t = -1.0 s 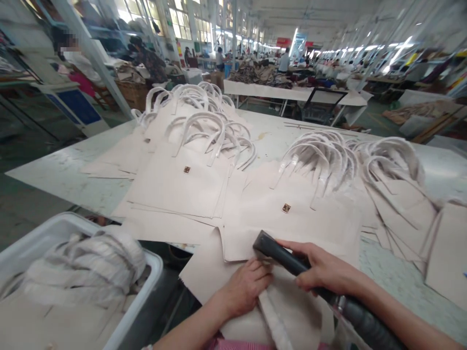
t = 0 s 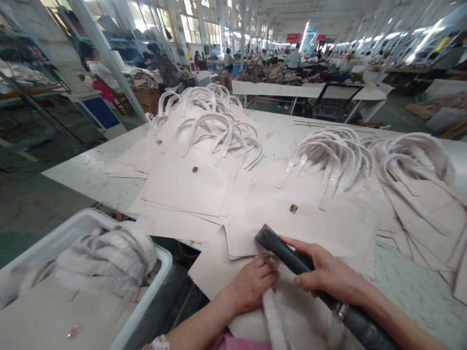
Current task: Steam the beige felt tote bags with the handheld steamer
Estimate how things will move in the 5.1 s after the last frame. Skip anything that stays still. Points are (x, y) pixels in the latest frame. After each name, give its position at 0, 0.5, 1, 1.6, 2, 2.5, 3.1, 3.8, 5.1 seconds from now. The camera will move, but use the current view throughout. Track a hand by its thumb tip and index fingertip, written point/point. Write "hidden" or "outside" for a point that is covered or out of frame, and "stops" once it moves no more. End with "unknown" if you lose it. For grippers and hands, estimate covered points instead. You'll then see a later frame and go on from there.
black handheld steamer with hose: (288, 257) (281, 249) (325, 276) (373, 298) (343, 246) (355, 208) (375, 216) (298, 186) (274, 180)
beige felt tote bag panel: (248, 303) (250, 307) (252, 290) (258, 275) stops
left hand: (278, 289)/(283, 279) (282, 289)/(285, 277) (280, 275)/(296, 253) (276, 274)/(296, 256) (266, 275)/(293, 258) (290, 240)/(304, 219) (293, 243)/(305, 221) (310, 273)/(314, 247) (296, 249)/(302, 230)
right hand: (300, 279)/(278, 237) (285, 265)/(272, 231) (331, 305)/(324, 257) (384, 334)/(370, 281) (347, 259)/(335, 227) (354, 212)/(352, 195) (373, 219)/(377, 206) (296, 192)/(289, 178) (266, 177)/(264, 177)

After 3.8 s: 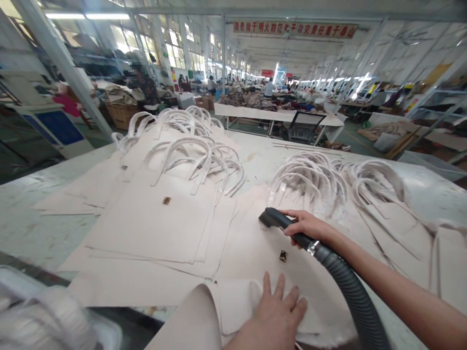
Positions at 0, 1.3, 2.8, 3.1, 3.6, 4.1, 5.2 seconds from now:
black handheld steamer with hose: (285, 224) (259, 216) (374, 286) (405, 302) (387, 349) (297, 341) outside
beige felt tote bag panel: (281, 261) (281, 261) (267, 298) (273, 338) outside outside outside
left hand: (311, 348)/(310, 302) (291, 310)/(294, 280) (278, 212)/(276, 211) (298, 297)/(305, 299) outside outside outside
right hand: (284, 234)/(274, 213) (250, 214)/(248, 212) (377, 300)/(372, 270) (405, 317)/(401, 283) outside/(383, 327) outside/(284, 302) outside

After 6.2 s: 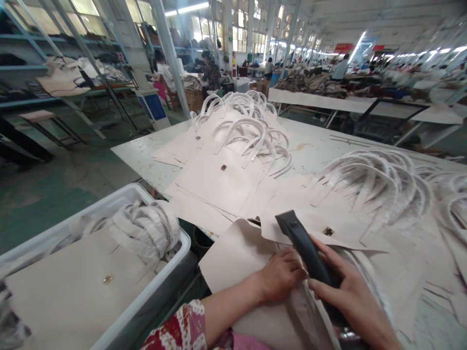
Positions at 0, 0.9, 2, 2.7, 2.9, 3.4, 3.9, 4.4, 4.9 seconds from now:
black handheld steamer with hose: (308, 255) (300, 248) (322, 255) (299, 251) (301, 246) (314, 249) (368, 295) (437, 335) (408, 288)
beige felt tote bag panel: (259, 290) (269, 290) stops
left hand: (303, 282)/(304, 280) (243, 232)/(255, 231) (266, 229)/(273, 232) (277, 229)/(279, 228) (276, 228)/(277, 225) (276, 232)/(279, 228) (312, 241)/(306, 231) (340, 271)/(355, 253) (339, 271)/(352, 242)
right hand: (311, 278)/(308, 237) (317, 274)/(297, 236) (340, 296)/(326, 248) (311, 289)/(303, 243) (309, 281)/(305, 239) (321, 278)/(316, 233) (368, 323)/(374, 286) outside/(441, 329) (410, 312)/(415, 280)

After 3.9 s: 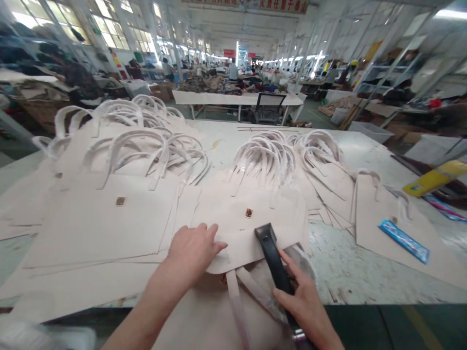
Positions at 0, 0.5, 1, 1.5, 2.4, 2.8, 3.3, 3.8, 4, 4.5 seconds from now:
black handheld steamer with hose: (276, 262) (312, 262) (292, 240) (340, 270) (296, 212) (308, 219) (289, 203) (238, 186) stops
beige felt tote bag panel: (248, 222) (248, 222) (248, 222) (248, 222) (248, 222) (248, 222) (248, 222) (248, 222) (244, 212) (245, 212)
left hand: (225, 247)/(220, 239) (264, 250)/(267, 228) (263, 250)/(262, 221) (270, 253)/(294, 243) (280, 251)/(281, 225) (279, 253)/(282, 225) (248, 228)/(243, 209) (220, 204)/(217, 193) (217, 194)/(210, 186) (220, 190)/(217, 187)
right hand: (279, 289)/(279, 251) (313, 285)/(315, 253) (294, 261)/(295, 229) (346, 296)/(342, 261) (297, 220)/(297, 202) (306, 220)/(309, 210) (287, 213)/(287, 193) (236, 189)/(232, 180) (229, 189)/(227, 178) (233, 191)/(235, 176)

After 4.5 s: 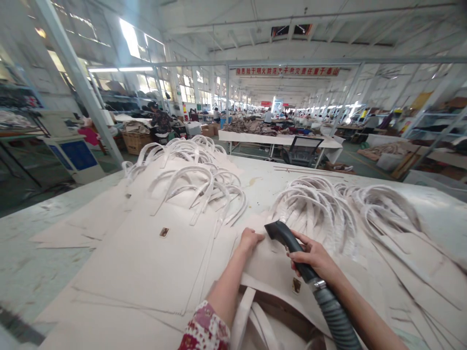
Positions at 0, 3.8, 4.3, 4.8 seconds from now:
black handheld steamer with hose: (290, 243) outside outside outside
beige felt tote bag panel: (294, 280) outside outside outside
left hand: (264, 240)/(258, 233) outside outside outside
right hand: (292, 256)/(288, 231) outside/(267, 330) outside outside/(262, 327)

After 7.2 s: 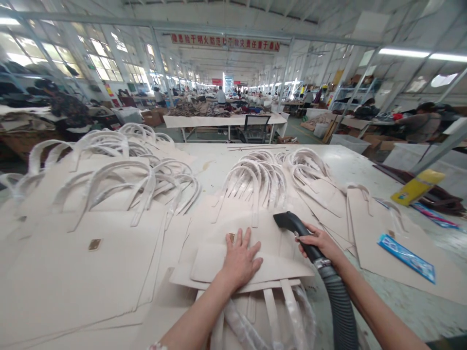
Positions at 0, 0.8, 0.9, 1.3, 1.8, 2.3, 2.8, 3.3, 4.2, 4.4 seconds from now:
black handheld steamer with hose: (299, 231) (312, 231) (317, 234) (308, 226) (314, 233) (314, 226) (318, 229) (312, 215) (307, 229) (304, 232)
left hand: (262, 261)/(261, 244) (267, 261)/(265, 251) (270, 260)/(268, 250) (276, 274)/(278, 256) (275, 272)/(278, 256) (272, 271)/(279, 256) (273, 270)/(279, 255) (272, 271)/(279, 255) (276, 270)/(279, 256) unknown
right hand: (301, 241)/(297, 223) (307, 236)/(311, 219) (313, 246)/(316, 227) (308, 233)/(307, 219) (314, 240)/(312, 226) (312, 228)/(311, 216) (316, 234)/(315, 224) (307, 208)/(303, 203) (309, 234)/(306, 220) (305, 238)/(302, 224)

